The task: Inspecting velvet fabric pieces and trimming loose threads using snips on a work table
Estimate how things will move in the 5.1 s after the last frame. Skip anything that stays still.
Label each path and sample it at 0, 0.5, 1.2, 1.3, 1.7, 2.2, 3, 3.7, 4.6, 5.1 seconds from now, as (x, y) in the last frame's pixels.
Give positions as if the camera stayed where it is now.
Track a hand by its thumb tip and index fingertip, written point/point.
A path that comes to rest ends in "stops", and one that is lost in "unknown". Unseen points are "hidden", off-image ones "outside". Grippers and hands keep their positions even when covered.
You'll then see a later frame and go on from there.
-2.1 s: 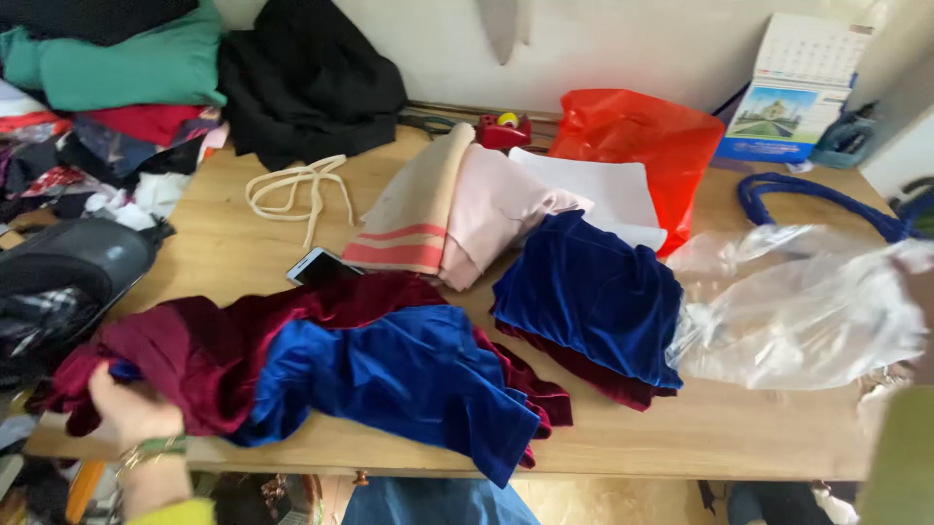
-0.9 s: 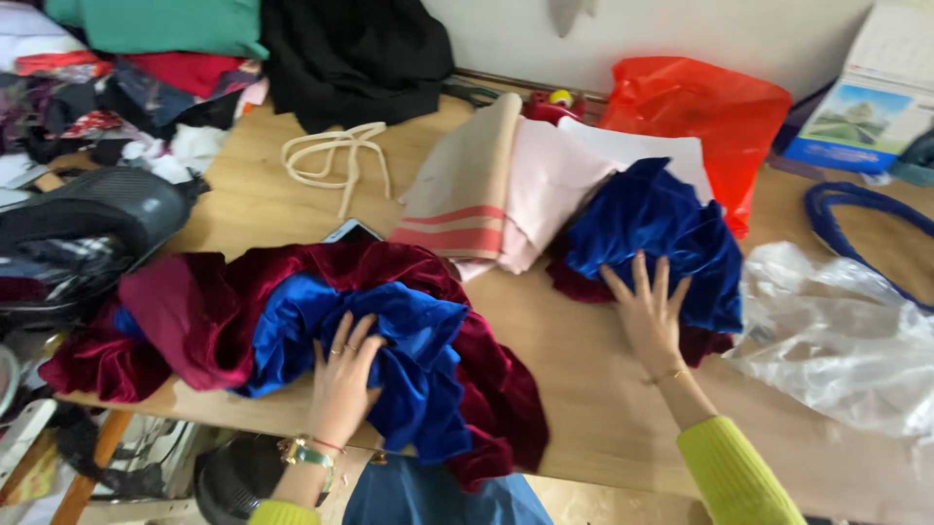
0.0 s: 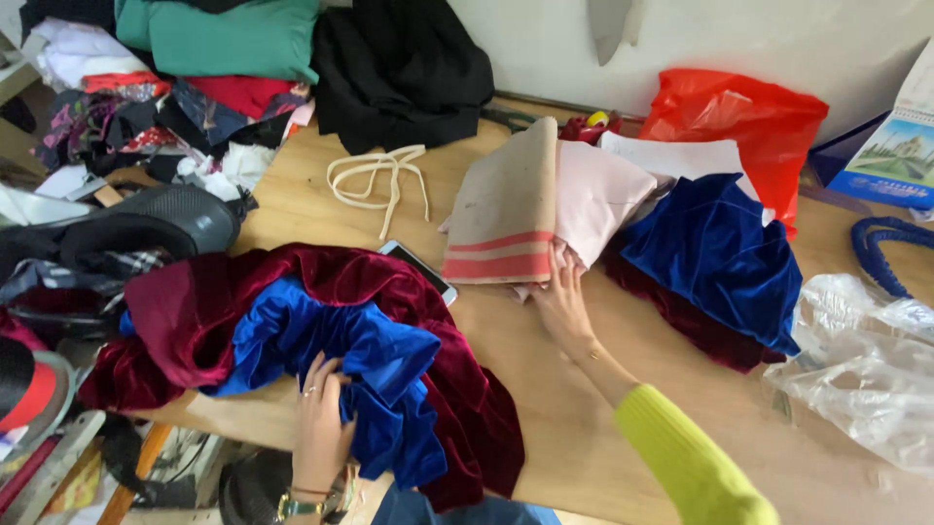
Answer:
blue velvet garment: (347, 362) (348, 360) (357, 348) (360, 346) (368, 335) (541, 367) (515, 368) (508, 374) (549, 377) (590, 382)
burgundy velvet garment: (270, 280) (272, 273) (278, 273) (278, 273) (278, 273) (413, 313) (361, 289) (288, 315) stops
folded pink and striped beige cloth bundle: (543, 204) (514, 164) stops
left hand: (350, 417)/(350, 389) (353, 408)/(348, 385) (357, 398)/(349, 370) (357, 398)/(347, 362) (402, 408)/(396, 362) (435, 406)/(407, 357) (191, 222)/(182, 223) (360, 366)/(348, 382) (448, 432)/(464, 387) (494, 426)/(481, 415)
right hand: (534, 290)/(524, 277) (464, 258)/(472, 223) (432, 256)/(435, 211) (429, 249)/(442, 212) (419, 405)/(414, 321) (661, 358)/(654, 334) (678, 383)/(679, 356) (685, 388)/(679, 375) (628, 499)/(621, 422) (809, 427)/(805, 392)

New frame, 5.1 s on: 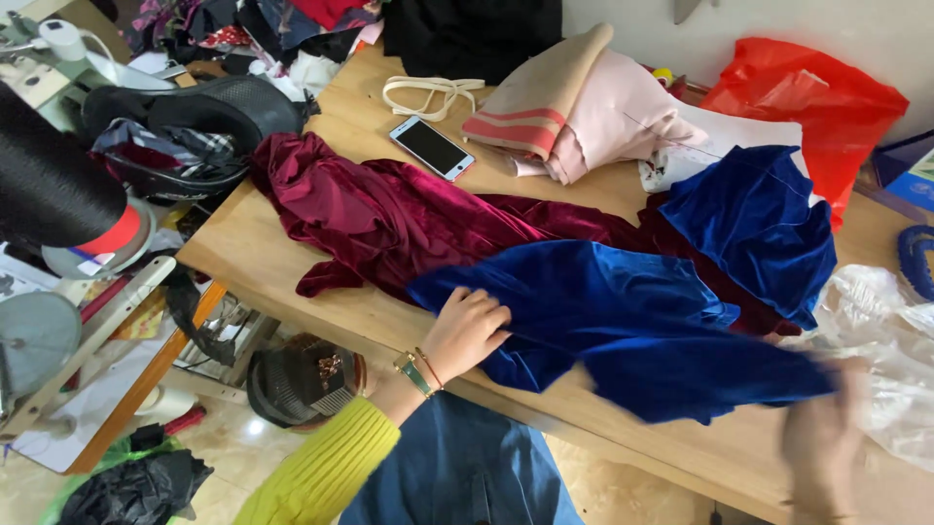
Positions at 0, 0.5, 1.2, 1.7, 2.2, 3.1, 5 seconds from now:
blue velvet garment: (606, 324) (539, 294) (550, 293) (552, 293) (550, 292) (534, 284) (540, 313)
left hand: (511, 337)/(501, 325) (385, 208)/(373, 204) (428, 331)/(441, 322) (488, 336)/(494, 315) (497, 245)/(510, 227) (350, 207)/(354, 189) (25, 389)/outside
right hand: (811, 386)/(815, 357) (664, 242)/(674, 206) (548, 381)/(539, 365) (575, 344)/(572, 330) (629, 324)/(635, 294) (658, 400)/(659, 368) unknown

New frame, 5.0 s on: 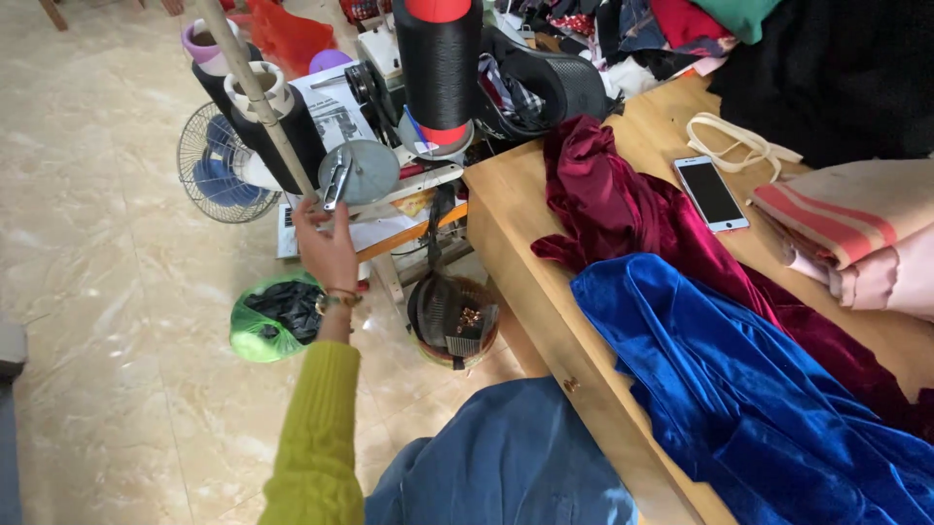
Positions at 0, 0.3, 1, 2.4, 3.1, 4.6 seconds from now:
blue velvet garment: (744, 401) (744, 401) (744, 401) (758, 425) (759, 420) (754, 416)
metal thread snips: (336, 181) (331, 182) outside (709, 493) (714, 492) (728, 514)
left hand: (346, 203)/(315, 200) (311, 204)/(301, 208) outside (664, 440)/(671, 469) (669, 442)/(675, 476) (684, 450)/(694, 437)

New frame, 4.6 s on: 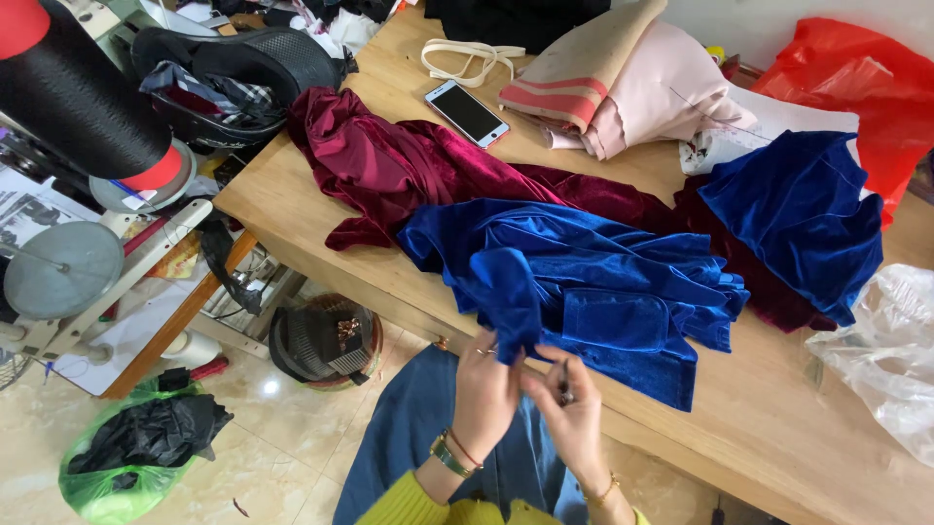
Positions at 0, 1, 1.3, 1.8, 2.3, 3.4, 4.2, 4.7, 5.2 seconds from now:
metal thread snips: (563, 382) (608, 358) (616, 362) (648, 342) (624, 370) (603, 359) (600, 354) (594, 349) (629, 361)
left hand: (522, 350)/(525, 333) (556, 349)/(556, 346) (561, 343)/(560, 340) (567, 343)/(572, 353) (576, 348)/(578, 355) (572, 335)/(572, 350) (594, 350)/(592, 355) (588, 349)/(586, 359) (570, 343)/(572, 328)
right hand: (525, 379)/(538, 352) (585, 355)/(577, 365) (585, 365)/(585, 339) (625, 344)/(614, 323) (585, 353)/(585, 352) (601, 368)/(602, 368) (612, 352)/(595, 368) (605, 347)/(592, 362) (652, 372)/(599, 350)

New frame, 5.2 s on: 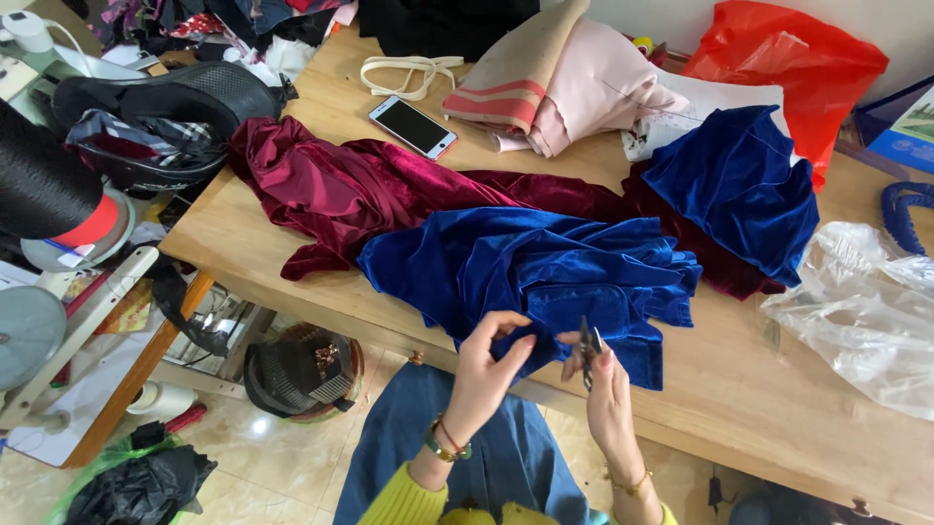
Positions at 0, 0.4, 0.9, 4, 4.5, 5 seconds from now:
metal thread snips: (588, 347) (560, 352) (560, 352) (576, 356) stops
left hand: (529, 338)/(530, 324) (514, 337)/(509, 321) (521, 341)/(512, 325) unknown
right hand: (609, 355)/(560, 340) (555, 361)/(560, 366) (554, 359)/(561, 361) (548, 352)/(561, 369) stops

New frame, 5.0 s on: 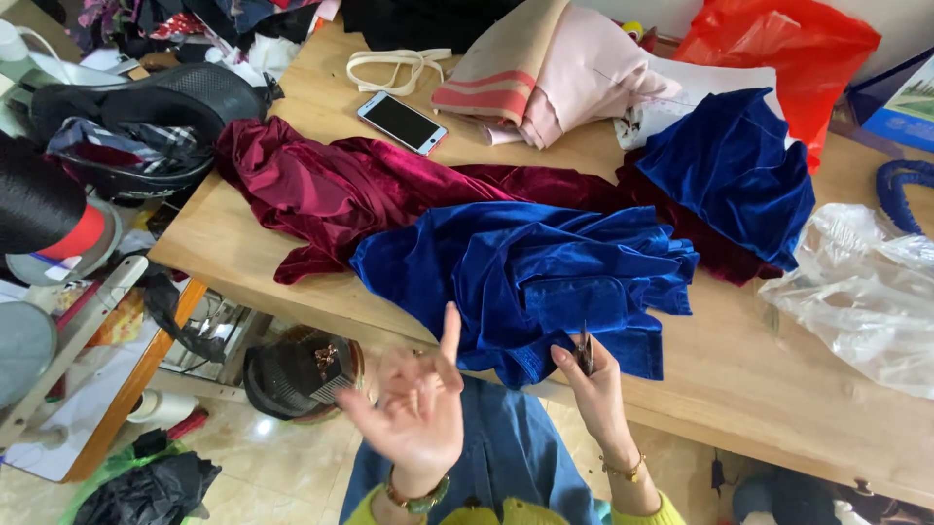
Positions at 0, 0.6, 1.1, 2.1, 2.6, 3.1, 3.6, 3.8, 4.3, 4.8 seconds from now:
metal thread snips: (584, 349) (584, 347) (583, 346) (565, 314) (607, 295) (674, 285) (613, 361) (606, 364) (577, 335) (577, 332)
left hand: (335, 398)/(404, 374) (461, 329)/(439, 320) (466, 328)/(444, 327) (399, 296)/(406, 293) (391, 298)/(393, 295) (467, 311)/(454, 293) (552, 316)/(549, 304) (555, 315)/(546, 312) (558, 318)/(553, 322) (549, 309)/(545, 313)
right hand: (554, 349)/(571, 366) (553, 348)/(573, 366) (552, 345)/(574, 364) (534, 326)/(539, 301) (596, 302)/(591, 285) (660, 292)/(667, 294) (608, 371)/(614, 357) (594, 373)/(601, 366) (569, 346)/(582, 347) (572, 342)/(579, 344)

